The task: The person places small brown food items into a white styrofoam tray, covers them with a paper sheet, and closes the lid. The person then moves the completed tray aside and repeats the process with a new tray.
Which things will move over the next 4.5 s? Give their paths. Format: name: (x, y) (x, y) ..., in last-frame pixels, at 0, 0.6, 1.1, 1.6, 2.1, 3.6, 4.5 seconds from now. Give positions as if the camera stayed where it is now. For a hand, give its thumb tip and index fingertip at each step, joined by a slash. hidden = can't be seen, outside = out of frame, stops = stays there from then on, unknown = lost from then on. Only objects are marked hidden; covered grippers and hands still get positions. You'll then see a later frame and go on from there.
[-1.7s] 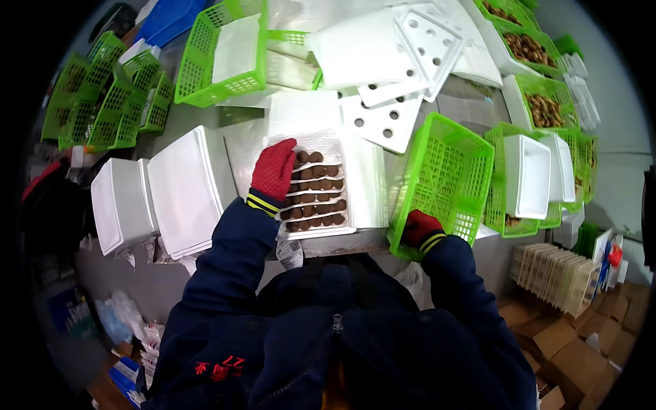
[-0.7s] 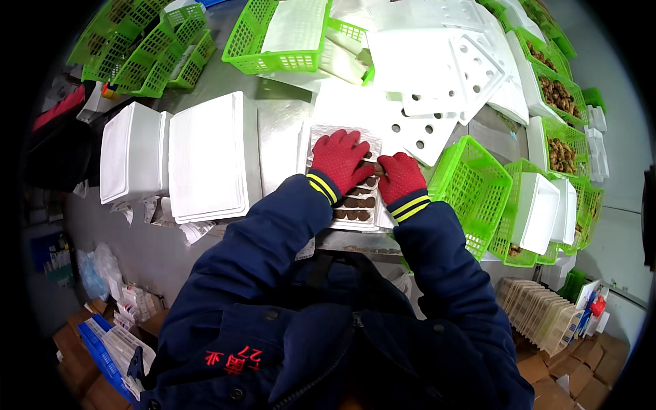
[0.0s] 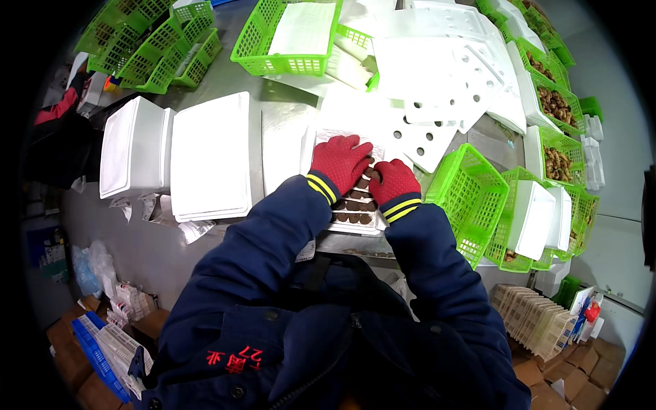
green plastic basket: (464, 202) (464, 202) (464, 202) (464, 202) (464, 202) (464, 220) (466, 194)
white paper sheet: (351, 121) (351, 121) (352, 124) (348, 138) (354, 126) stops
small brown mushroom: (373, 174) (375, 166) (376, 160) stops
handful of brown mushrooms: hidden hidden hidden hidden hidden (409, 249) (439, 233)
left hand: (363, 164)/(368, 148) (355, 165)/(365, 156) (330, 134)/(320, 121) (327, 147)/(314, 142) (354, 161)/(350, 152) (400, 268)/(401, 255) (338, 192)/(345, 178)
right hand: (374, 180)/(377, 171) (374, 162)/(378, 157) (375, 140)/(384, 133) (370, 147)/(381, 150) (363, 153)/(363, 145) (412, 257)/(425, 241) (434, 237)/(441, 225)

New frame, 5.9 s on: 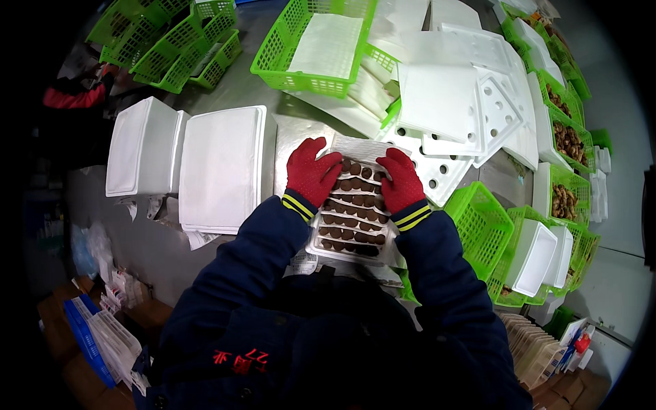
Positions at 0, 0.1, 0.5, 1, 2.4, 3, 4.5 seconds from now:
left hand: (336, 167)/(338, 156) (340, 170)/(345, 158) (347, 179)/(346, 166) (347, 171)/(348, 156) (346, 172)/(330, 157) (333, 158)/(323, 144) (336, 163)/(335, 155)
right hand: (388, 180)/(380, 160) (397, 180)/(392, 161) (385, 186)/(381, 172) (424, 196)/(422, 190) (400, 181)/(412, 159) (402, 163)/(416, 161) (390, 171)/(396, 172)

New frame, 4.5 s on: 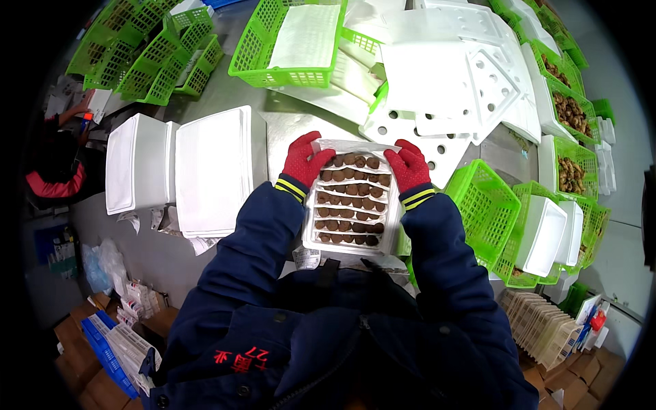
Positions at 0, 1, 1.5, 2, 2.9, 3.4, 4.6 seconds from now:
white paper sheet: (355, 147) (364, 151) (365, 149) (368, 156) hidden hidden hidden
few brown mushrooms: hidden hidden hidden hidden hidden (392, 161) (364, 156)
left hand: (328, 154)/(326, 146) (363, 168)/(363, 153) (367, 171)/(366, 159) (367, 171)/(361, 159) (361, 168)/(358, 156) (365, 172)/(369, 161) (357, 171)/(353, 167)
right hand: (385, 157)/(392, 158) (381, 161)/(387, 155) (379, 168)/(378, 162) (401, 174)/(393, 152) (431, 276)/(438, 267) (387, 165)/(396, 153) (371, 164)/(370, 161)

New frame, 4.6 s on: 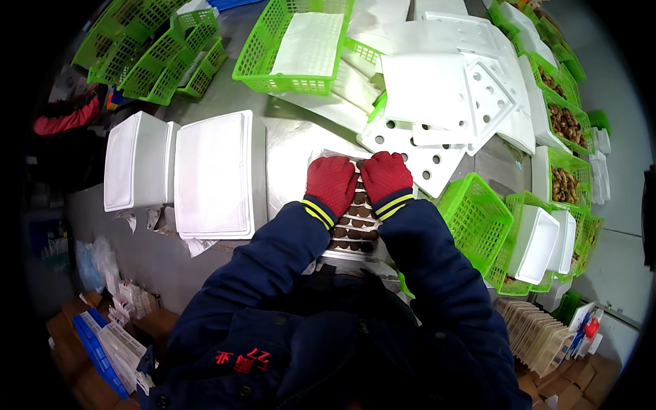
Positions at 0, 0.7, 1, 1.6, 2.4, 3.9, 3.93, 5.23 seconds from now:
left hand: (354, 178)/(350, 174) (349, 175)/(356, 161) (325, 168)/(323, 158) (331, 172)/(326, 159) (320, 169)/(319, 161) (329, 177)/(328, 161) (329, 177)/(328, 160) (335, 180)/(344, 167)
right hand: (368, 172)/(367, 169) (408, 280)/(416, 275) (433, 241)/(436, 240) (448, 210)/(447, 207) (400, 269)/(407, 262) (348, 168)/(350, 162) (349, 168)/(351, 163) (422, 284)/(425, 278)

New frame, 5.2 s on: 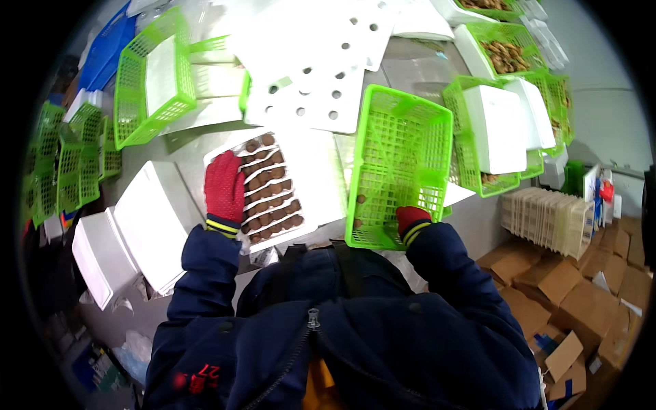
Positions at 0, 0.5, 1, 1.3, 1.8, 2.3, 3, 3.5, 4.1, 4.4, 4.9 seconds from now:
small brown mushroom: hidden hidden hidden hidden (313, 165) (299, 194) (256, 236) hidden hidden hidden hidden
left hand: (239, 175)/(239, 159) (246, 185)/(243, 167) (284, 183)/(284, 169) (285, 181)/(283, 169) (261, 180)/(260, 166) (234, 217)/(228, 206) (256, 238)/(230, 222) (257, 238)/(231, 217) (255, 233)/(236, 216) (251, 232)/(233, 214) (241, 225)/(222, 214)
right hand: (397, 223)/(398, 215) (376, 188)/(376, 181) (292, 179)/(289, 160) (295, 177)/(298, 169) (301, 175)/(305, 163) (306, 201)/(301, 194) (266, 234)/(255, 229) (263, 234)/(259, 230) (395, 190)/(395, 184) (357, 225)/(360, 214) (356, 219)/(358, 207)

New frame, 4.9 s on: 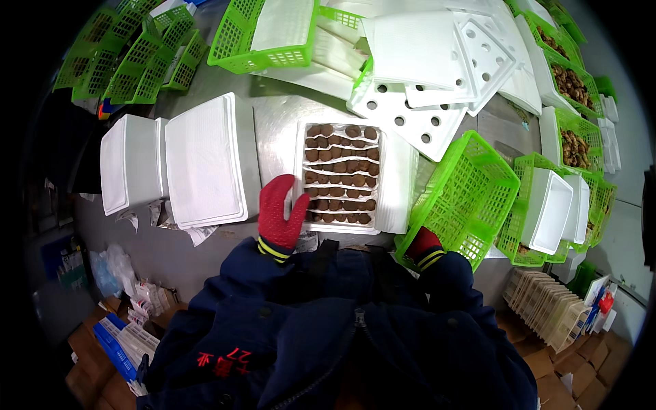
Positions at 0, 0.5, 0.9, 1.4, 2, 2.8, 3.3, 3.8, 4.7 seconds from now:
green plastic basket: (462, 201) (462, 201) (462, 201) (462, 201) (462, 201) (462, 201) (462, 201) (462, 201) (467, 258)
small brown mushroom: hidden hidden hidden hidden (429, 233) (372, 208) (370, 205) hidden hidden
left hand: (306, 199)/(293, 180) (357, 202)/(372, 190) (357, 201)/(365, 194) (352, 196)/(357, 187) (369, 216)/(370, 210) (362, 207)/(360, 199) (363, 205)/(365, 193) (368, 207)/(369, 195) (372, 192)/(375, 153)
right hand: (398, 237)/(403, 227) (400, 238)/(405, 230) (398, 238)/(406, 231) (395, 238)/(404, 227) (423, 237)/(427, 229) (377, 209)/(376, 194) (378, 204)/(378, 198) (383, 199)/(382, 196) (468, 303)/(472, 299)

